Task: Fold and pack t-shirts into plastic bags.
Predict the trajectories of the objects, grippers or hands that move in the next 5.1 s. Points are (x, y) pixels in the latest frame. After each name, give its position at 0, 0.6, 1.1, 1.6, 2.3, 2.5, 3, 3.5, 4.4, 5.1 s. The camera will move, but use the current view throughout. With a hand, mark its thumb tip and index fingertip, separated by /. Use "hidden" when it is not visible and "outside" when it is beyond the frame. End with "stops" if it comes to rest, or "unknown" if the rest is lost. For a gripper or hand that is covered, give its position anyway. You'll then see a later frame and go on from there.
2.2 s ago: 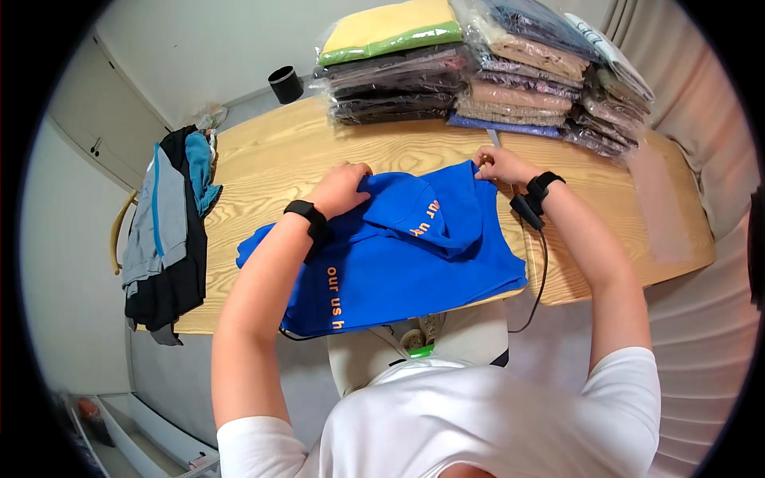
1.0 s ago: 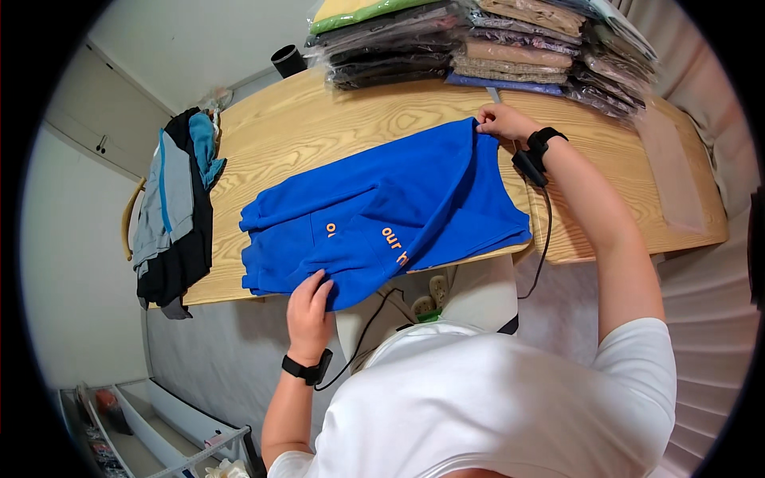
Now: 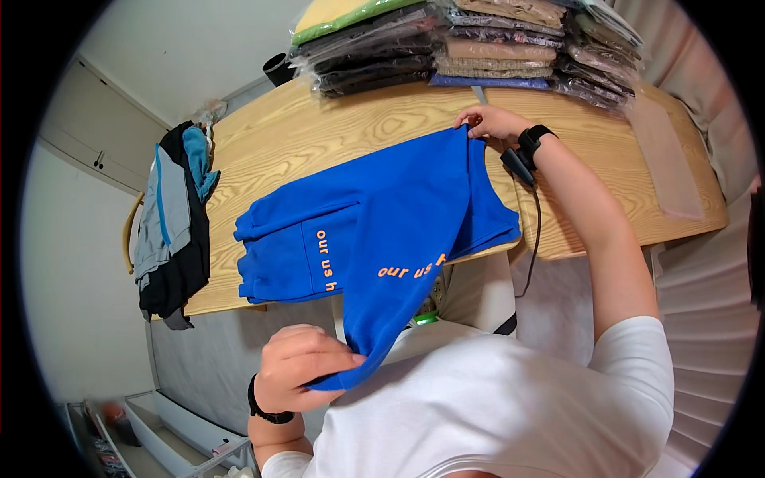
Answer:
blue sweatshirt with orange lettering: (380, 215) (381, 217) (369, 220) (365, 223) (372, 218) (369, 221) (347, 235) (351, 235) (337, 244) (374, 213)
left hand: (353, 375)/(359, 355) (343, 370)/(344, 341) (245, 231)/(246, 231) (245, 219)/(247, 222) (268, 241)/(254, 251) (268, 250)/(257, 259) (250, 296)/(273, 294) (264, 293)/(279, 290) (246, 297)/(257, 283) (341, 214)/(348, 214)
right hand: (469, 137)/(456, 129) (471, 135)/(464, 132) (468, 129)/(470, 134) (466, 134)/(480, 133) (454, 137)/(460, 122) (374, 234)/(366, 199) (366, 252)/(353, 222) (370, 252)/(356, 222) (328, 292)/(312, 263) (365, 202)/(362, 211)

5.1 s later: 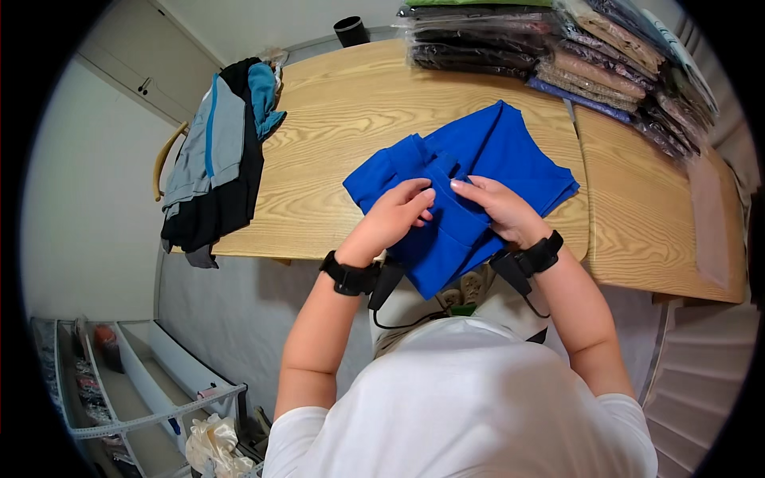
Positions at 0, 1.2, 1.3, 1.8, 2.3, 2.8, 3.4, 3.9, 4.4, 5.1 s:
blue sweatshirt with orange lettering: (460, 194) (464, 193) (466, 193) (462, 194) (453, 196) (456, 197) (465, 198) (497, 214) (500, 183) (497, 181)
left hand: (428, 186)/(431, 188) (393, 158)/(393, 131) (404, 164)/(408, 136) (431, 212)/(436, 172) (396, 213)/(388, 178) (417, 235)/(412, 196) (380, 240)/(379, 233) (439, 249)/(455, 217) (450, 165)/(448, 183) (448, 164)/(446, 167)
right hand: (456, 181)/(446, 189) (453, 170)/(466, 173) (459, 167)/(470, 171) (474, 186)/(482, 150) (443, 155)/(452, 147) (456, 201)/(449, 176) (497, 259)/(477, 237) (553, 251)/(535, 239) (561, 185)/(542, 189) (555, 180)/(547, 174)

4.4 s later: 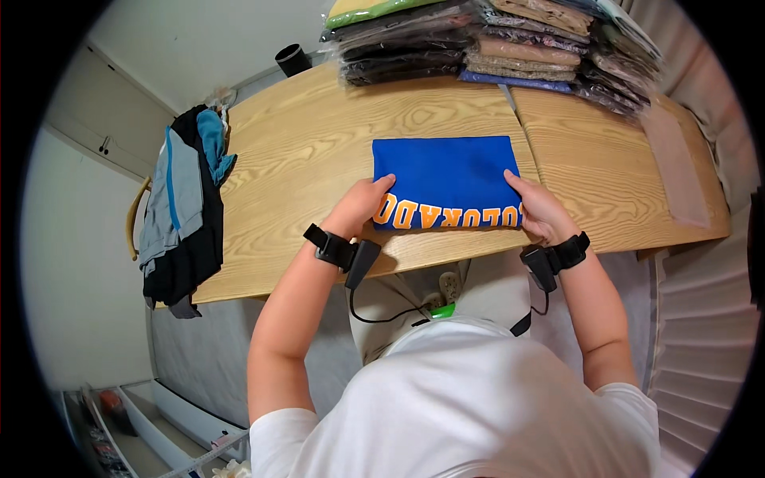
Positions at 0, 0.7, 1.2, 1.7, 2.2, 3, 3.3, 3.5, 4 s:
blue sweatshirt with orange lettering: (446, 183) (443, 182) (450, 201) (448, 200) (452, 211) (452, 215) (455, 209) (450, 193) (450, 193)
left hand: (393, 176)/(397, 194) (391, 176)/(391, 179) (351, 246)/(377, 234) (381, 231)/(411, 198) (419, 269)/(432, 237) (440, 260)/(436, 203) (445, 262)/(442, 198) (445, 287)/(445, 218) (440, 249)/(437, 197)
right hand: (508, 170)/(491, 179) (500, 167)/(493, 163) (558, 193)/(542, 189) (514, 232)/(488, 201) (536, 208)/(526, 213) (443, 229)/(440, 185) (457, 228)/(461, 181) (509, 220)/(511, 178) (669, 190)/(669, 187)

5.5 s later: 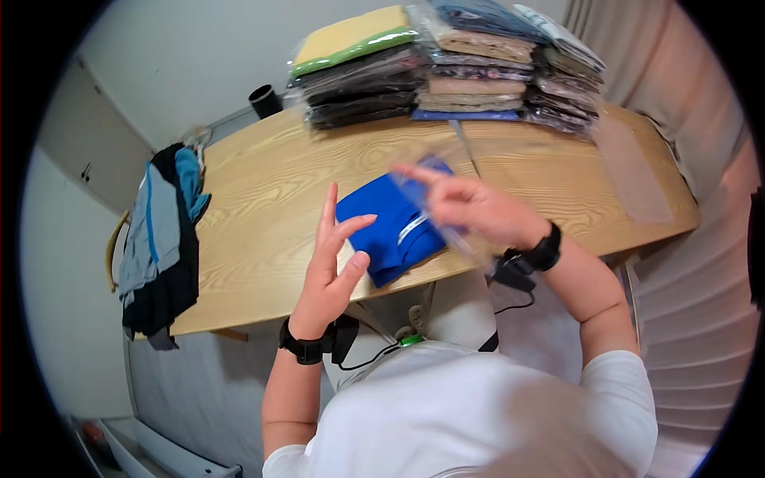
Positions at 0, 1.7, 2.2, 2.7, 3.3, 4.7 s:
blue sweatshirt with orange lettering: (394, 223) (432, 213) (452, 207) (446, 244) (371, 292) (333, 244)
clear plastic bag: (490, 195) (291, 235) (286, 226) (289, 221) (280, 225) (289, 228)
left hand: (372, 257)/(374, 217) (226, 270)/(216, 258) (312, 298)/(299, 273) (327, 301)/(316, 278) (292, 292)/(286, 256) (391, 322)/(381, 301)
right hand: (438, 214)/(446, 225) (463, 208)/(462, 194) (507, 219)/(486, 191) (503, 250)/(476, 225) (429, 273)/(392, 262) (352, 244)/(343, 243)

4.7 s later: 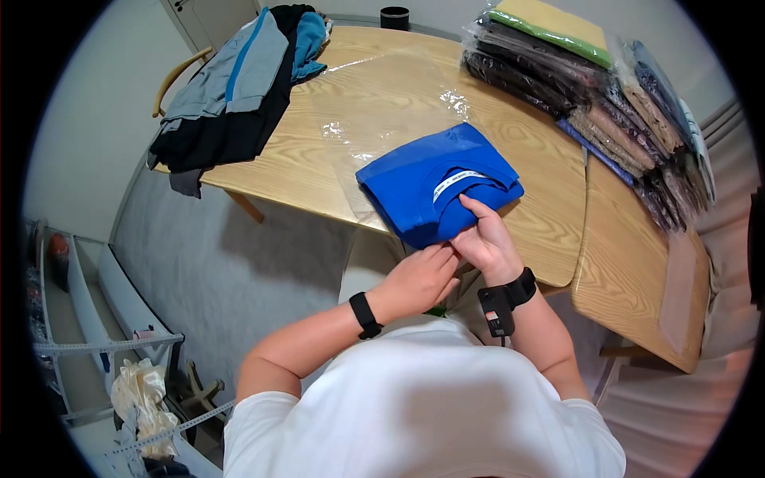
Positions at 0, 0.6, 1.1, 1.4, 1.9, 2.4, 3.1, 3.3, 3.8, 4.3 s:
blue sweatshirt with orange lettering: (439, 182) (422, 161) (388, 107) (389, 100) (385, 94) (395, 102) (479, 176) (479, 176) (477, 193) (471, 200)
clear plastic bag: (406, 141) (400, 133) (399, 147) (396, 148) (397, 141) (408, 148) (465, 222) (462, 227) (464, 222) (468, 202)
left hand: (454, 286)/(457, 262) (445, 238)/(438, 221) (436, 278)/(423, 233) (430, 275)/(423, 241) (310, 194)/(321, 198) (344, 148)/(341, 162) (364, 205)/(372, 186) (375, 225)/(402, 203) (385, 213)/(390, 223) (391, 180)/(390, 214)
right hand: (462, 194)/(448, 187) (432, 169)/(414, 166) (390, 111)/(378, 110) (394, 100)/(386, 99) (440, 189)/(434, 199) (464, 136)/(469, 140) (544, 263)/(550, 240) (530, 265)/(523, 239) (543, 259)/(532, 258) (547, 231)/(534, 247)

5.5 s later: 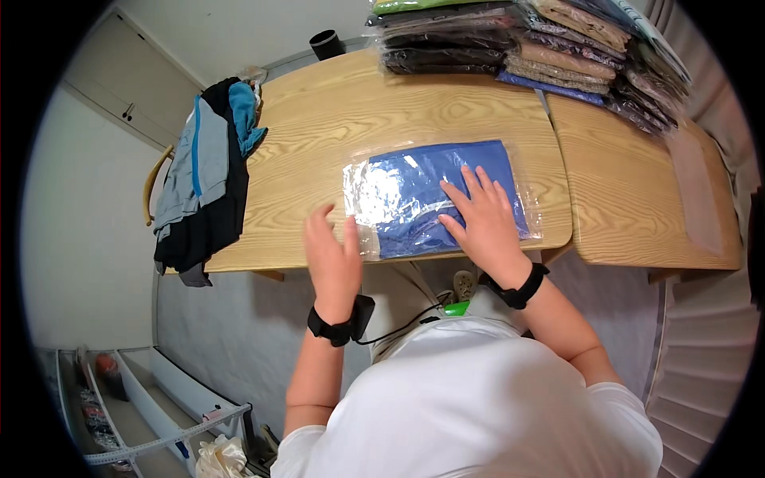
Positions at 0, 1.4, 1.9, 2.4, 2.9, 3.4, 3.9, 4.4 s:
blue sweatshirt with orange lettering: (440, 198) (437, 198) (441, 197) (446, 205) (419, 177) (440, 159) (461, 189) (461, 190)
clear plastic bag: (440, 200) (438, 196) (441, 197) (448, 206) (419, 177) (440, 159) (461, 189) (460, 191)
left hand: (355, 219)/(343, 209) (414, 238)/(423, 202) (389, 258)/(394, 226) (360, 220)/(361, 220) (331, 188)/(345, 174) (347, 181)/(352, 183) (395, 208)/(377, 191) (394, 218)/(375, 197)
right hand: (445, 218)/(448, 185) (447, 219)/(447, 176) (495, 246)/(495, 218) (519, 252)/(534, 183) (492, 178)/(484, 160) (516, 161)/(515, 163) (526, 175)/(518, 184) (507, 186)/(496, 189)

